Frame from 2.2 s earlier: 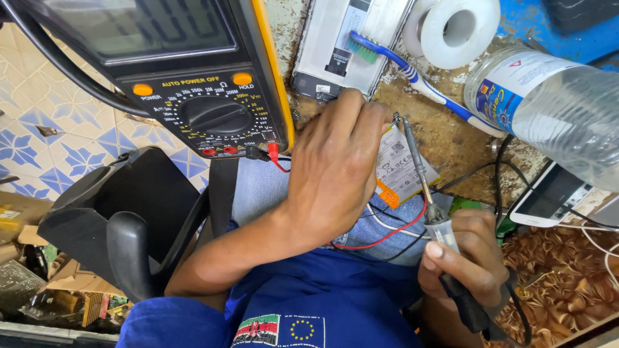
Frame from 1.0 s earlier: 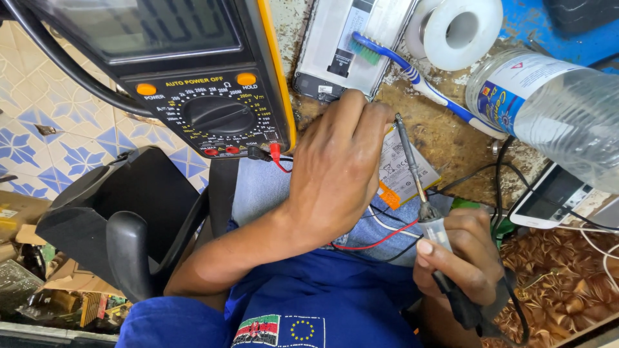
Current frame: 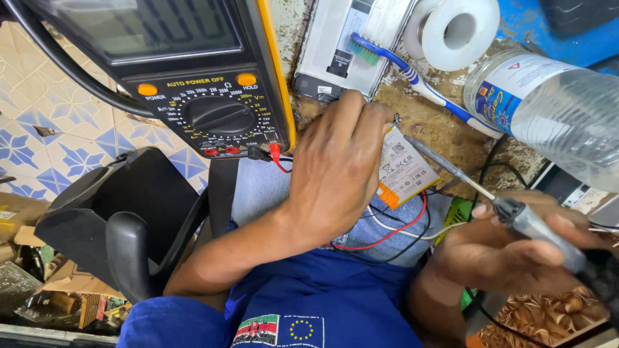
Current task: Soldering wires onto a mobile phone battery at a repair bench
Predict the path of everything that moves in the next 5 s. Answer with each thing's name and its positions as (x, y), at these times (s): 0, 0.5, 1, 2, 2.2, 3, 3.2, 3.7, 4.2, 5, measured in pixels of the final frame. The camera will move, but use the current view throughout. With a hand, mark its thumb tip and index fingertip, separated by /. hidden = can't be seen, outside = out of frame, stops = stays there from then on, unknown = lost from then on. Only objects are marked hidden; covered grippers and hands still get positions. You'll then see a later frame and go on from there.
soldering iron with grey and black handle: (513, 213) (507, 175) (503, 174) (502, 176) stops
right hand: (552, 247)/(551, 225) (550, 194)/(529, 180) (545, 191)/(519, 183) (542, 195)/(528, 179) (543, 197)/(534, 181) (540, 198)/(536, 188) (536, 197)/(533, 188) (538, 199)/(534, 189) (544, 202)/(541, 193) (538, 196)/(540, 187)

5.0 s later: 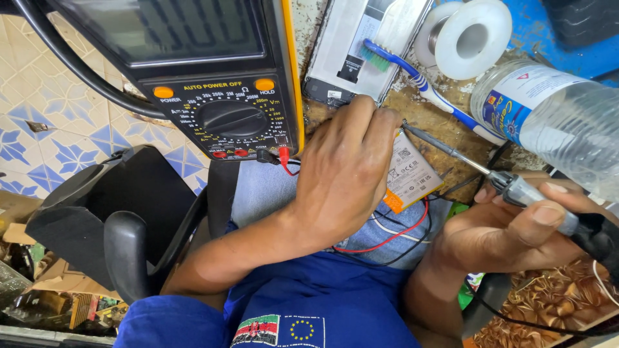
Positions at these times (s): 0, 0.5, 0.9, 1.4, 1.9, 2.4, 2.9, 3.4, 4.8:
soldering iron with grey and black handle: (509, 187) (510, 188) (510, 188) (519, 192) (525, 203) (513, 193) (515, 196) (518, 273) (535, 208)
white phone battery with orange tape: (404, 171) (405, 171) (404, 171) (405, 171) (405, 173) (405, 173) (406, 175) (406, 192) (404, 192)
left hand: (391, 135)/(394, 125) (391, 135)/(393, 125) (388, 137)/(394, 126) (392, 133)/(393, 125) (391, 135)/(392, 127) (391, 131)/(393, 126) (392, 133)/(393, 127) (397, 141)/(386, 137) (388, 145)/(383, 143)
right hand: (550, 205)/(549, 196) (554, 209)/(551, 199) (552, 208)/(549, 196) (563, 215)/(561, 205) (573, 228)/(564, 212) (554, 216)/(550, 203) (559, 222)/(551, 205) (562, 317)/(551, 282) (585, 235)/(563, 216)

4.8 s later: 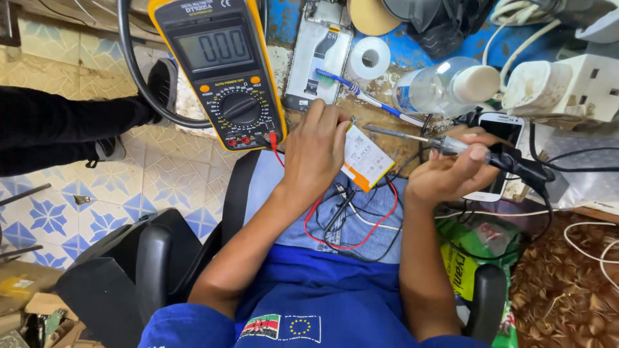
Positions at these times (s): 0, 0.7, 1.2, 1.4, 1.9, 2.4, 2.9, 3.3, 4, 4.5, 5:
soldering iron with grey and black handle: (449, 145) (435, 131) stops
right hand: (479, 150)/(472, 149) (461, 133)/(449, 131) (458, 130)/(446, 128) (457, 129)/(446, 127) (458, 128)/(450, 124) (458, 128)/(450, 124) (459, 128)/(452, 125) (463, 130)/(452, 130) stops

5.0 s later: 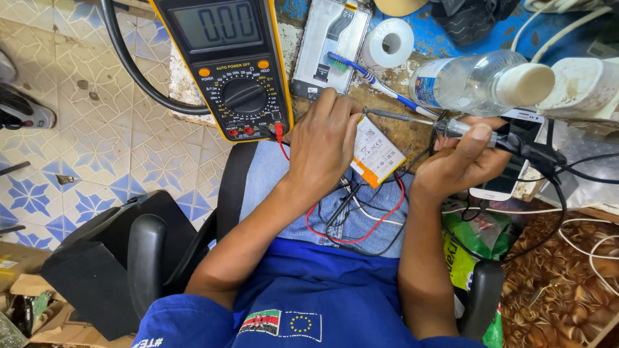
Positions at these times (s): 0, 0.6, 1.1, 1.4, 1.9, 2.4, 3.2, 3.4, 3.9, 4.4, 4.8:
soldering iron with grey and black handle: (453, 128) (451, 127) (451, 127) (451, 126) (452, 128) (457, 131) (439, 122) (439, 122) (457, 131) (463, 129) (466, 134)
right hand: (485, 132)/(470, 129) (483, 131)/(470, 124) (482, 128)/(472, 122) (481, 128)/(470, 124) (483, 131)/(474, 126) (488, 140)/(481, 132) (449, 129)/(455, 118) (438, 127)/(450, 118) (480, 143)/(475, 129) (495, 136)/(481, 133) (500, 138)/(491, 133)

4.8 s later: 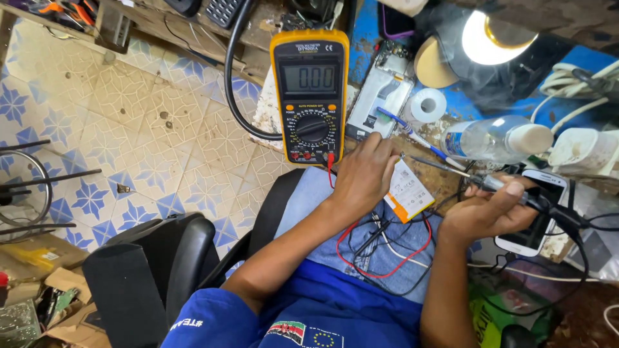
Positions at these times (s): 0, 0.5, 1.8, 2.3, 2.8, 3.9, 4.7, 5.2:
soldering iron with grey and black handle: (489, 183) (485, 181) (477, 175) stops
right hand: (519, 186)/(512, 185) (518, 183)/(505, 187) (502, 173)/(499, 179) (503, 174)/(496, 183) (502, 174)/(497, 179) (505, 176)/(496, 184) stops

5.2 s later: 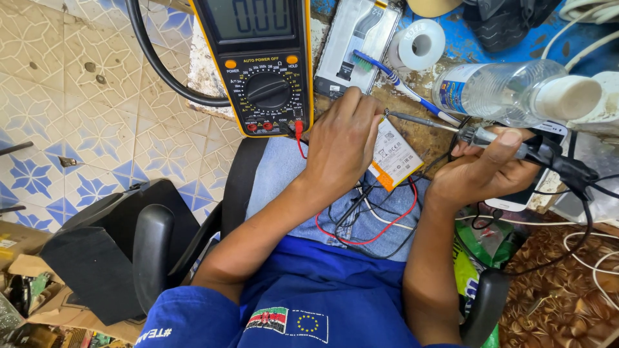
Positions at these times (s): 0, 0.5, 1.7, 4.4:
white phone battery with orange tape: (391, 156) (391, 156) (390, 156) (358, 279)
left hand: (381, 115)/(375, 116) (381, 115)/(375, 116) (380, 115)/(373, 116) (340, 292)/(353, 272)
right hand: (515, 137)/(497, 144) (515, 138)/(499, 146) (515, 137)/(496, 143) outside

